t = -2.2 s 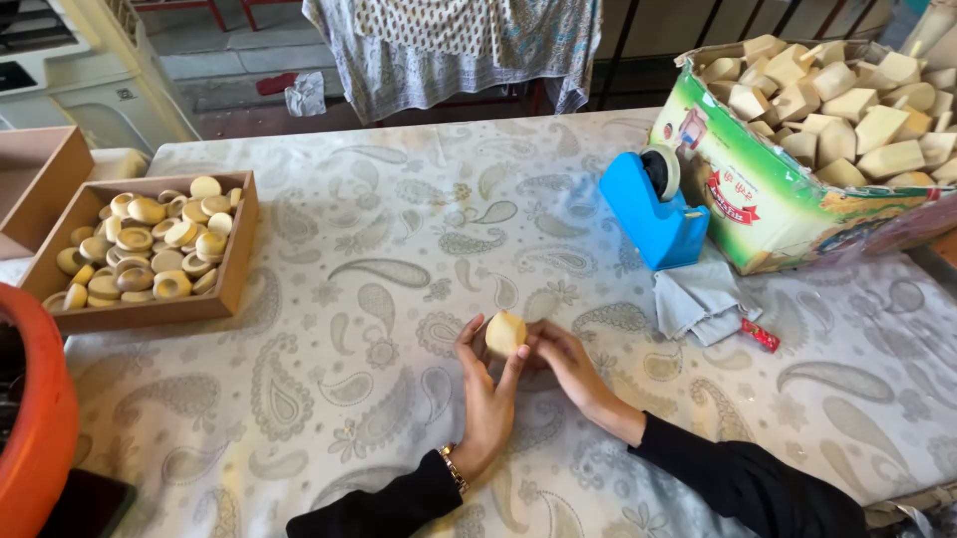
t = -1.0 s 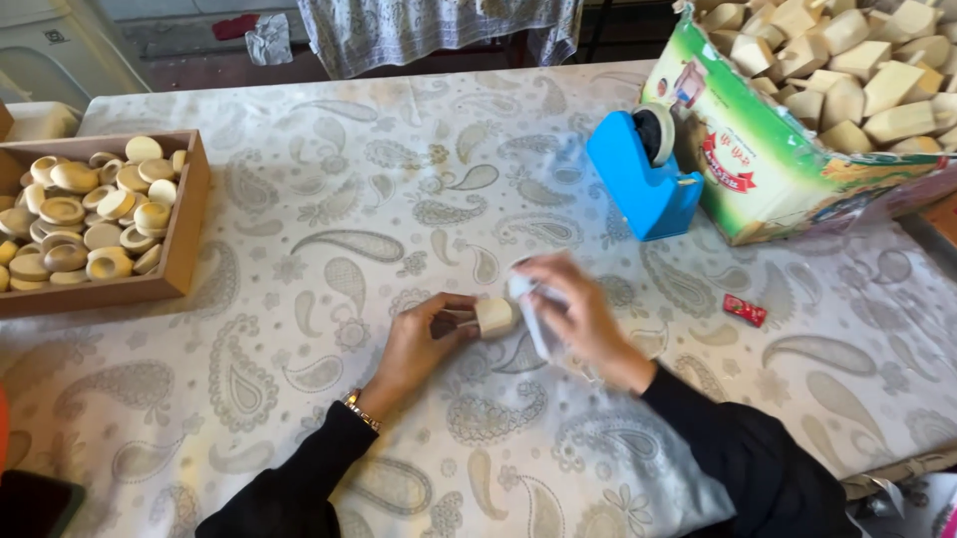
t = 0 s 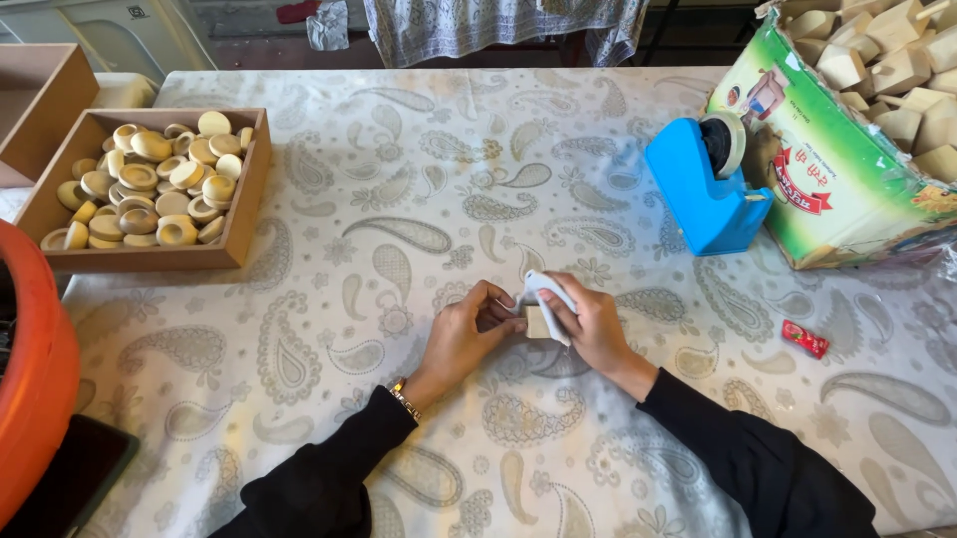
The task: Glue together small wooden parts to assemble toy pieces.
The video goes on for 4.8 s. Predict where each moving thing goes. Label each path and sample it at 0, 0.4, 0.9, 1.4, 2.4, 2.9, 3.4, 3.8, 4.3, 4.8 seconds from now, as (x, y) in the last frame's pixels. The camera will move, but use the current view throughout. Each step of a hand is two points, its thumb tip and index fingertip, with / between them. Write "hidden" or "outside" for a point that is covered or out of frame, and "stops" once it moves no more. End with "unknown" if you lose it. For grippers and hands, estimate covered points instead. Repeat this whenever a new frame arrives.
white cloth: (547, 299) (537, 313) (562, 292) (537, 325) (539, 321) (535, 328) (536, 325) (542, 309) (540, 327) (538, 330)
left hand: (520, 326)/(505, 306) (504, 315)/(500, 301) (519, 325)/(515, 309) (504, 322)/(505, 309) (514, 318)/(503, 313) (503, 317)/(504, 304) (512, 322)/(510, 306) (520, 326)/(513, 316) (514, 326)/(508, 315) (505, 326)/(502, 313)
right hand: (543, 296)/(541, 278) (535, 325)/(520, 295) (558, 288)/(557, 283) (530, 330)/(521, 306) (531, 315)/(530, 291) (540, 308)/(534, 277) (531, 319)/(527, 294) (541, 302)/(540, 282) (535, 319)/(529, 293) (533, 325)/(525, 293)

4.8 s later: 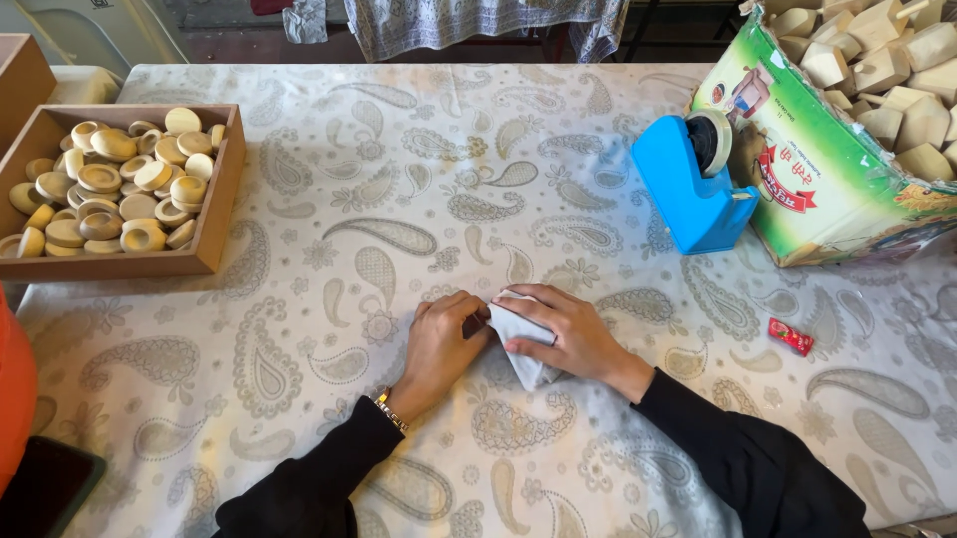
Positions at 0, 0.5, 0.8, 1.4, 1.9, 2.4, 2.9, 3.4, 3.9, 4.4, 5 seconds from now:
white cloth: (522, 338) (531, 325) (523, 342) (543, 306) (518, 332) (545, 304) (527, 327) (519, 326) (541, 307) (522, 322) (527, 315)
right hand: (517, 331)/(508, 298) (524, 318)/(520, 301) (516, 330)/(514, 294) (530, 306)/(526, 288) (512, 333)/(502, 299) (535, 295)/(534, 280) (523, 324)/(512, 299) (507, 348)/(503, 297) (529, 310)/(527, 289) (511, 343)/(502, 296) (517, 335)/(512, 278)

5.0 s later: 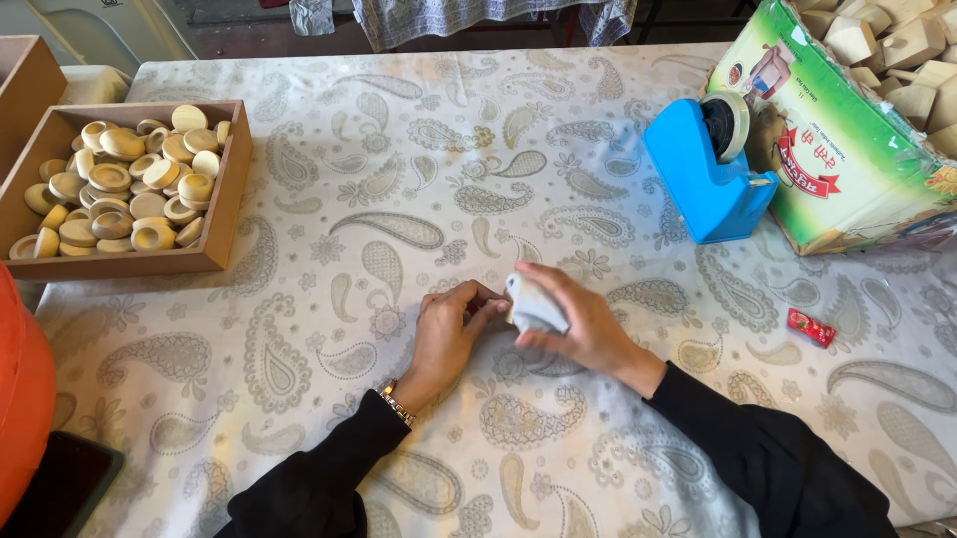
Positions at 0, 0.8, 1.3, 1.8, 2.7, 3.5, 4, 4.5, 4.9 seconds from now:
wooden spinning top: (514, 315) (507, 320) (508, 313) (519, 328) (513, 329) (531, 302) hidden hidden hidden
white cloth: (535, 305) (540, 327) (541, 325) (567, 307) (552, 318) (575, 309) (537, 323) (521, 319) (514, 325)
left hand: (500, 307)/(497, 304) (494, 297)/(488, 314) (491, 291)/(487, 318) (499, 299)/(491, 324) (514, 311)/(496, 285) (501, 308)/(506, 291) (503, 306)/(501, 300) stops
right hand: (525, 325)/(520, 267) (526, 342)/(521, 285) (538, 324)/(524, 277) (557, 297)/(557, 268) (538, 317)/(534, 273) (538, 316)/(544, 281) (533, 329)/(519, 289) (524, 345)/(513, 287) (530, 344)/(514, 275)

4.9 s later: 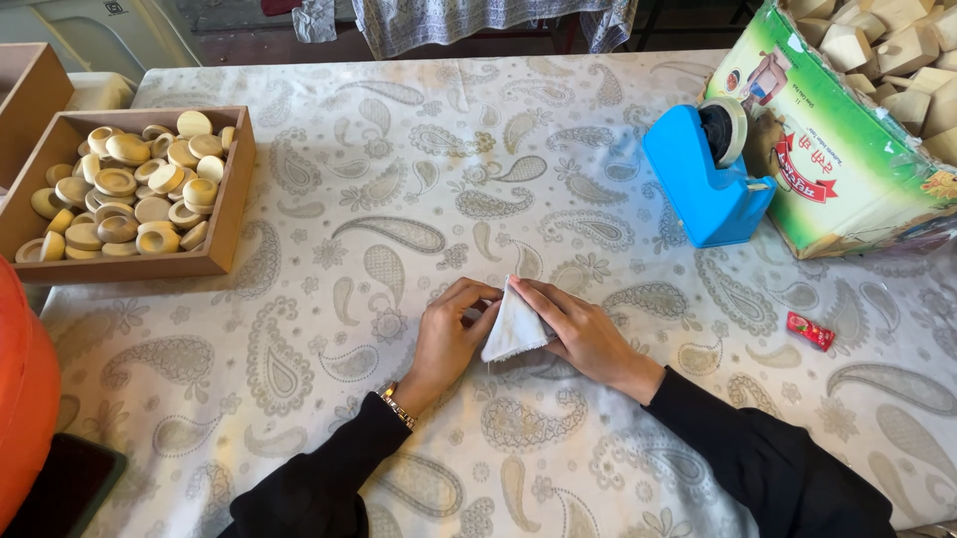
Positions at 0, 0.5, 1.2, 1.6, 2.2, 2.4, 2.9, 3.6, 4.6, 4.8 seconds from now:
white cloth: (514, 326) (545, 320) (549, 313) (567, 304) (561, 292) (530, 312) (552, 306) (570, 297) (551, 301) (560, 291)
left hand: (498, 308)/(498, 296) (503, 311)/(502, 300) (526, 338)/(507, 295) (513, 339)/(520, 277) (517, 341)/(491, 296) (516, 339)/(493, 274) (514, 335)/(491, 284) (525, 331)/(495, 280) (504, 314)/(513, 295) (500, 309)/(507, 294)
right hand: (530, 345)/(514, 276) (538, 324)/(535, 288) (549, 307)/(532, 284) (578, 301)/(548, 277) (559, 293)/(555, 278) (518, 345)/(517, 295) (522, 336)/(521, 276) (570, 301)/(562, 267) (551, 291)/(541, 270) (558, 289)/(552, 260)

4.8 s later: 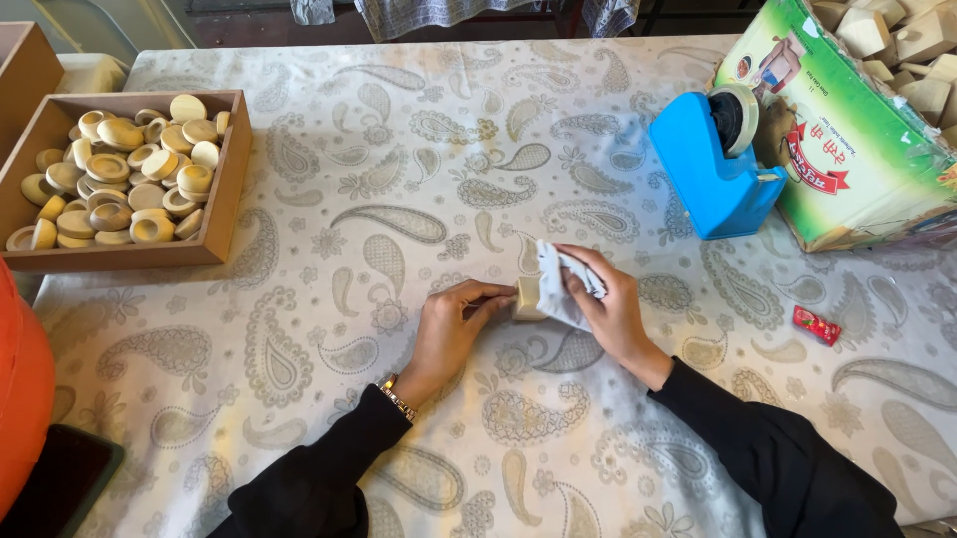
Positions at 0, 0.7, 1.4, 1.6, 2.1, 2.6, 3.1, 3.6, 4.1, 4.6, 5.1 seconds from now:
wooden spinning top: (529, 299) (537, 311) (527, 312) (535, 308) (535, 304) (536, 301) (537, 297) (519, 299) (525, 301) (532, 311) (540, 322)
white cloth: (562, 285) (549, 290) (543, 300) (550, 294) (520, 312) (529, 312) (558, 276) (541, 292) (564, 297) (515, 300) (539, 298)
left hand: (502, 303)/(509, 288) (512, 314)/(516, 294) (506, 307)/(503, 296) (513, 312)/(504, 300) (495, 305)/(489, 297) (498, 307)/(499, 293) (504, 304)/(507, 290) (503, 301)/(500, 295) (501, 300)/(499, 295) (488, 297)/(486, 296) (515, 319)/(513, 304)
right hand: (560, 283)/(554, 254) (540, 299)/(534, 279) (534, 326)/(529, 276) (543, 310)/(531, 278) (525, 346)/(511, 280) (536, 337)/(517, 288) (559, 289)/(551, 263) (537, 319)/(531, 264) (540, 310)/(570, 297) (529, 337)/(522, 279) (539, 312)/(536, 291)

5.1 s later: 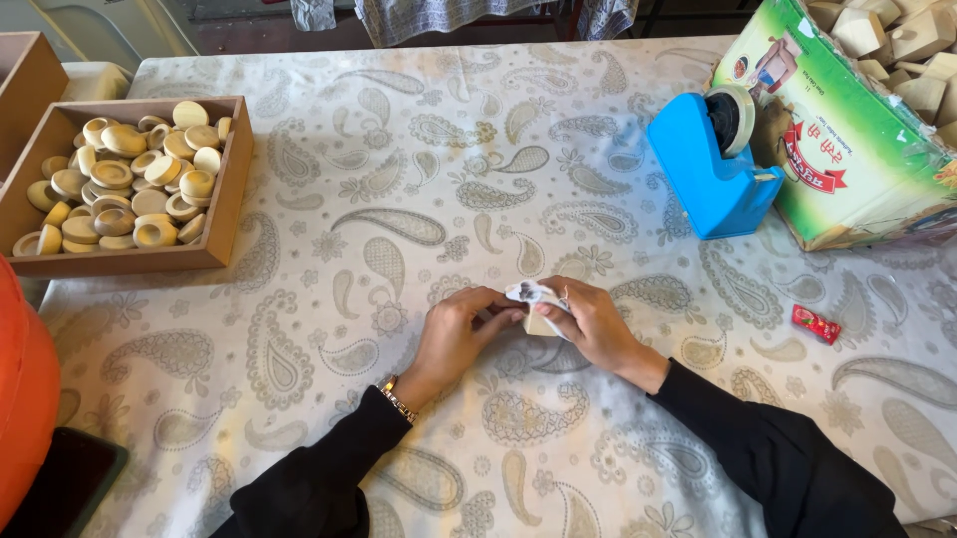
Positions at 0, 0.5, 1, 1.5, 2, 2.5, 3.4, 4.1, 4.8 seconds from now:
wooden spinning top: (540, 321) (551, 322) (549, 318) (546, 314) (545, 318) (544, 322) (525, 291) (522, 279) (537, 332)
white cloth: (538, 297) (559, 276) (525, 304) (544, 285) (514, 304) (540, 296) (549, 282) (568, 273) (531, 304)
left hand: (514, 318)/(512, 303) (526, 330)/(518, 316) (493, 307)/(492, 294) (523, 319)/(521, 301) (487, 304)/(492, 295) (526, 325)/(517, 310) (504, 297)/(491, 295) (498, 288)/(489, 292) (512, 319)/(507, 309)
right hand: (538, 311)/(535, 290) (560, 279)/(564, 278) (518, 336)/(508, 279) (545, 296)/(549, 285) (545, 321)/(518, 276) (545, 291)/(553, 290) (530, 316)/(536, 258) (562, 285)/(563, 261) (527, 324)/(527, 301)

